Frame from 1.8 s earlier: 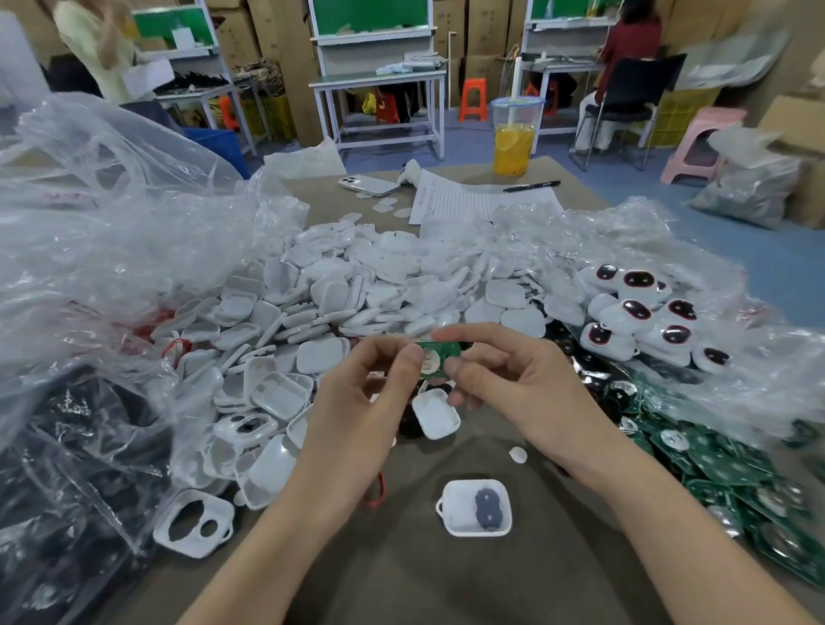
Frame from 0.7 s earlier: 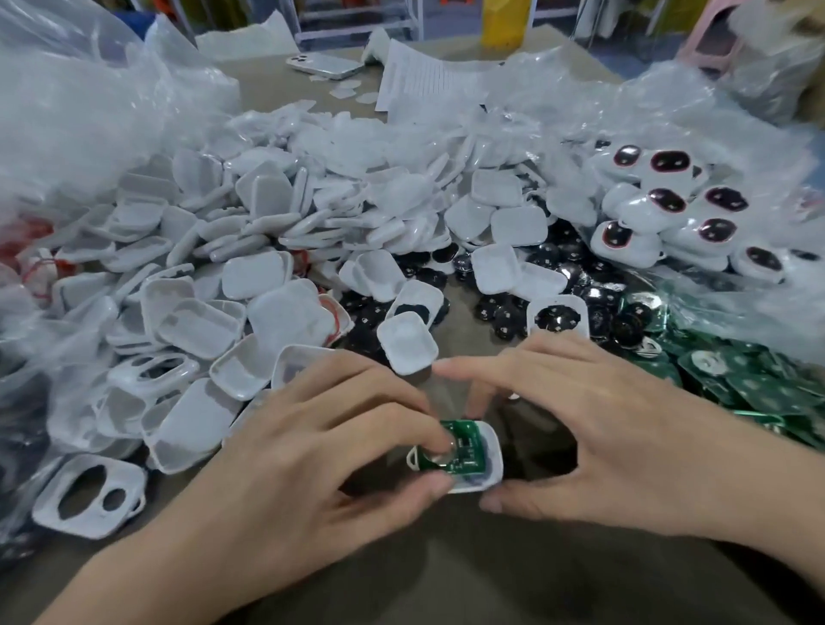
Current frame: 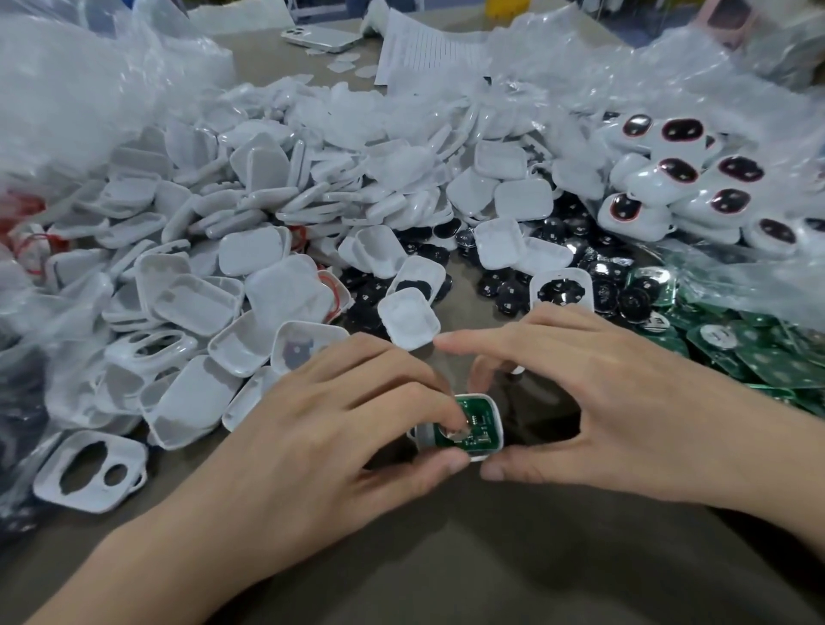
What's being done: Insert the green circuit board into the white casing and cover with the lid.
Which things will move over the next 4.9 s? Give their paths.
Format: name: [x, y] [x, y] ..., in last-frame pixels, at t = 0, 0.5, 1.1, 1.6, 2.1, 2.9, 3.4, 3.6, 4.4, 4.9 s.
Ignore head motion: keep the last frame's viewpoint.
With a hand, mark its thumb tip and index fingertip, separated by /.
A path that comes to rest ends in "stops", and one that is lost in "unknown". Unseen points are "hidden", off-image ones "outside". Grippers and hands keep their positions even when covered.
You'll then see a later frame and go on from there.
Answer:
left hand: [462, 443]/[451, 422] [462, 444]/[454, 422] [463, 444]/[454, 425] [450, 446]/[461, 436] [456, 456]/[467, 450] [455, 451]/[464, 437] [460, 468]/[478, 439] [462, 468]/[479, 439] [453, 448]/[449, 419] [453, 442]/[448, 411]
right hand: [480, 475]/[430, 344] [486, 486]/[448, 385] [477, 485]/[472, 431] [479, 484]/[479, 437] [478, 481]/[470, 427] [480, 478]/[481, 445] [487, 485]/[474, 397] [489, 484]/[472, 397] [479, 477]/[476, 434] [478, 473]/[468, 440]

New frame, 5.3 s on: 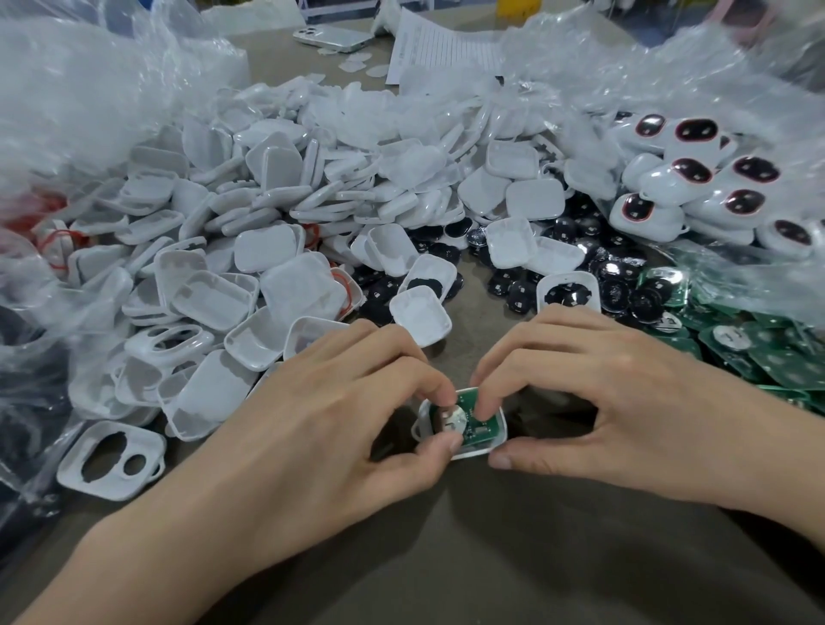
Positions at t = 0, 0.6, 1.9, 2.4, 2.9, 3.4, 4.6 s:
green circuit board: [467, 423] [466, 422] [470, 400] [471, 398] [472, 398] [473, 403] [470, 404]
white casing with red-rimmed black button: [462, 425] [461, 425] [465, 402] stops
left hand: [459, 438]/[448, 409] [454, 437]/[461, 414] [439, 414]/[434, 400] [443, 422]/[452, 411] [447, 421]/[461, 399] [460, 449]/[479, 424] [465, 450]/[482, 416]
right hand: [490, 472]/[472, 430] [489, 466]/[483, 442] [496, 435]/[500, 421] [494, 431]/[484, 408] [496, 438]/[490, 388] [499, 443]/[489, 387] [498, 452]/[461, 362]

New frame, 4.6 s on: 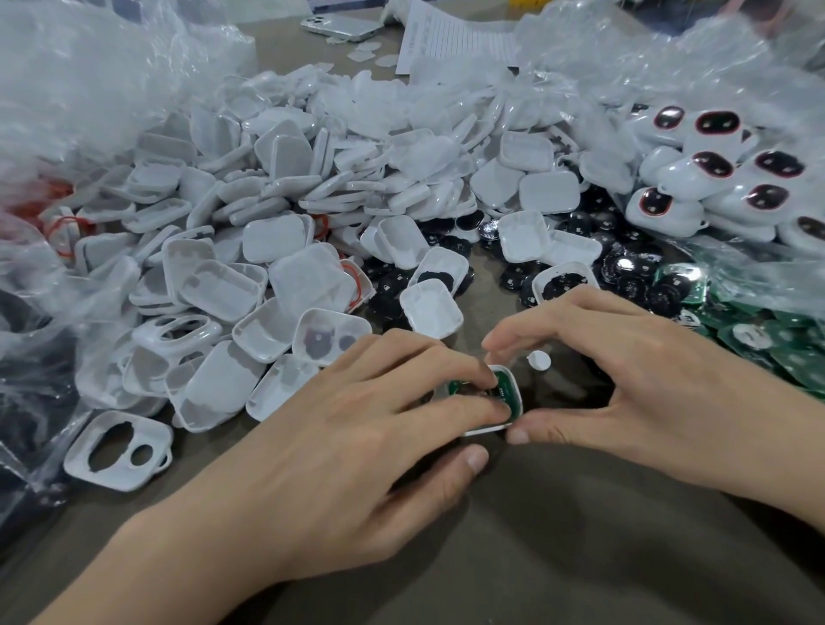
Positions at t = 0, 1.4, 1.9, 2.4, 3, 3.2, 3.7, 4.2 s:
white plastic lid: [431, 308] [431, 308] [431, 308] [431, 308] [431, 308] [433, 270] [442, 242] [426, 240]
left hand: [478, 446]/[494, 412] [431, 367]/[444, 363] [418, 343]/[428, 286] [397, 325]/[410, 290] [436, 347]/[412, 330] [436, 300]/[422, 283] [450, 279]/[419, 188] [420, 248]/[415, 238]
right hand: [513, 449]/[475, 357] [505, 440]/[498, 420] [507, 444]/[493, 414] [522, 371]/[490, 345] [524, 315]/[520, 274] [515, 254]/[493, 217] [449, 240]/[445, 203] [433, 243]/[432, 231]

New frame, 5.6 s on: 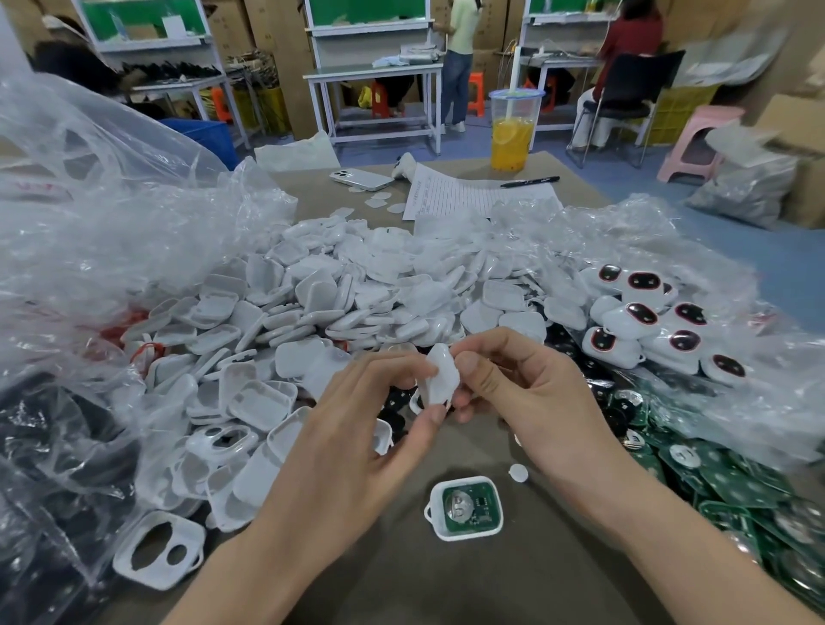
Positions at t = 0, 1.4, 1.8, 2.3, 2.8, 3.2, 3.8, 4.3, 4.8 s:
white plastic lid: [440, 376] [458, 493] [458, 482] [408, 414] [405, 414] [413, 419] [462, 488] stops
left hand: [439, 410]/[432, 374] [446, 513]/[449, 483] [441, 507]/[448, 472] [397, 442]/[399, 395] [397, 442]/[394, 396] [404, 449]/[403, 402] [451, 516]/[446, 500] [450, 517]/[462, 505] [451, 513]/[460, 501]
right hand: [459, 357]/[448, 357] [476, 537]/[445, 416] [475, 538]/[444, 411] [483, 531]/[446, 398] [487, 526]/[444, 405] [486, 526]/[446, 405] [481, 524]/[448, 405] [478, 526]/[463, 462] [489, 501]/[479, 499]

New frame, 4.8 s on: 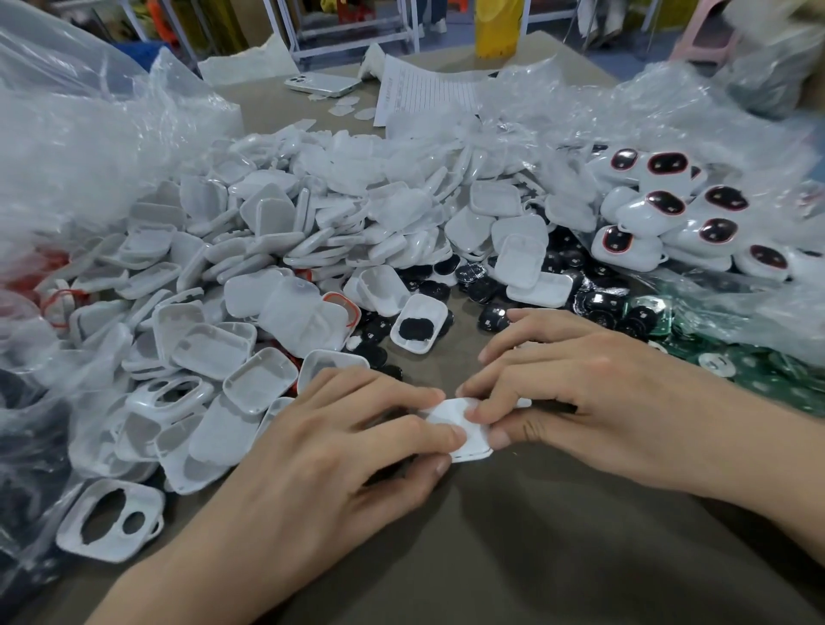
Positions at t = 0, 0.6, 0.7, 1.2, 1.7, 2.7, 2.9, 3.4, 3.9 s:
white casing with red-rimmed black button: [456, 433] [456, 434] [455, 433] [449, 382] [444, 301] [449, 303] [447, 311] [441, 315] [451, 298]
white plastic lid: [456, 428] [456, 430] [455, 431] [449, 383] [441, 294] [447, 298] [445, 307] [437, 312] hidden
left hand: [442, 452]/[453, 438] [442, 454]/[444, 448] [444, 454]/[446, 448] [439, 430]/[432, 361] [431, 299]/[446, 276] [446, 304]/[448, 279] [437, 308]/[437, 301] [429, 317]/[421, 311] [408, 308]/[439, 298]
right hand: [485, 436]/[475, 434] [483, 440]/[468, 445] [481, 445]/[470, 447] [476, 411]/[460, 367] [461, 305]/[463, 273] [464, 294]/[476, 279] [462, 305]/[472, 300] [453, 313]/[476, 306] [459, 305]/[472, 269]

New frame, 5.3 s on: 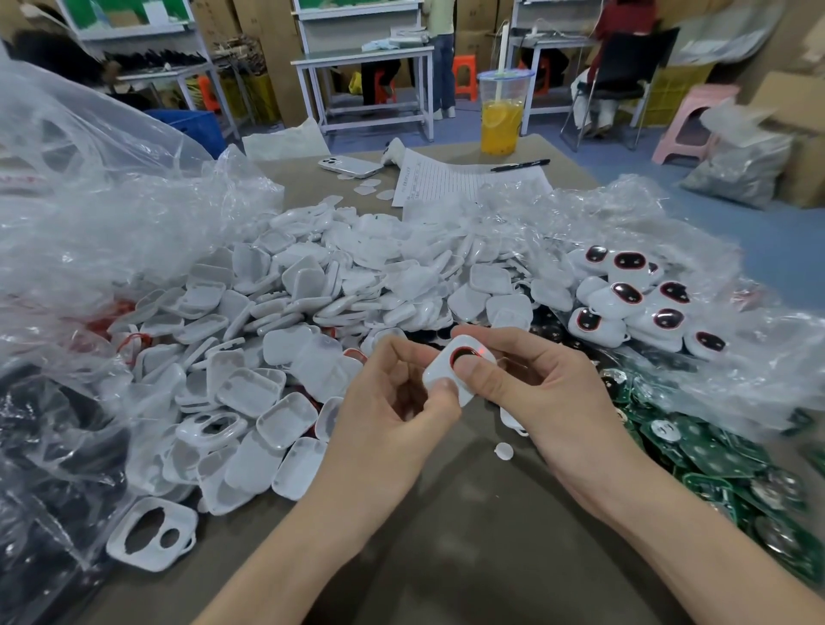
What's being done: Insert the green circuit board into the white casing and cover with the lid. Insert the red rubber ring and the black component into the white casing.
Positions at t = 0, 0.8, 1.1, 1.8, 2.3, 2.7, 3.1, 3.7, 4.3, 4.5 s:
white casing with red-rimmed black button: [459, 369] [569, 299] [608, 274] stops
white casing with cutouts: hidden hidden hidden [419, 376] [424, 377] [423, 366] [432, 351] [444, 333] [450, 352] [454, 316]
left hand: [453, 376]/[449, 377] [581, 249]/[597, 264] [467, 303]/[491, 285] [412, 384]/[399, 367] [422, 391]/[409, 374] [402, 386]/[424, 339] [394, 357]/[399, 337] [431, 303]/[420, 283] [406, 293]/[402, 297] [443, 342]/[440, 331]
right hand: [467, 365]/[455, 335] [581, 323]/[566, 280] [555, 338]/[529, 310] [455, 349]/[446, 310] [448, 358]/[446, 355] [444, 363]/[443, 351] [461, 343]/[455, 337] [483, 343]/[471, 326] [473, 309]/[454, 298] [475, 288]/[431, 309]

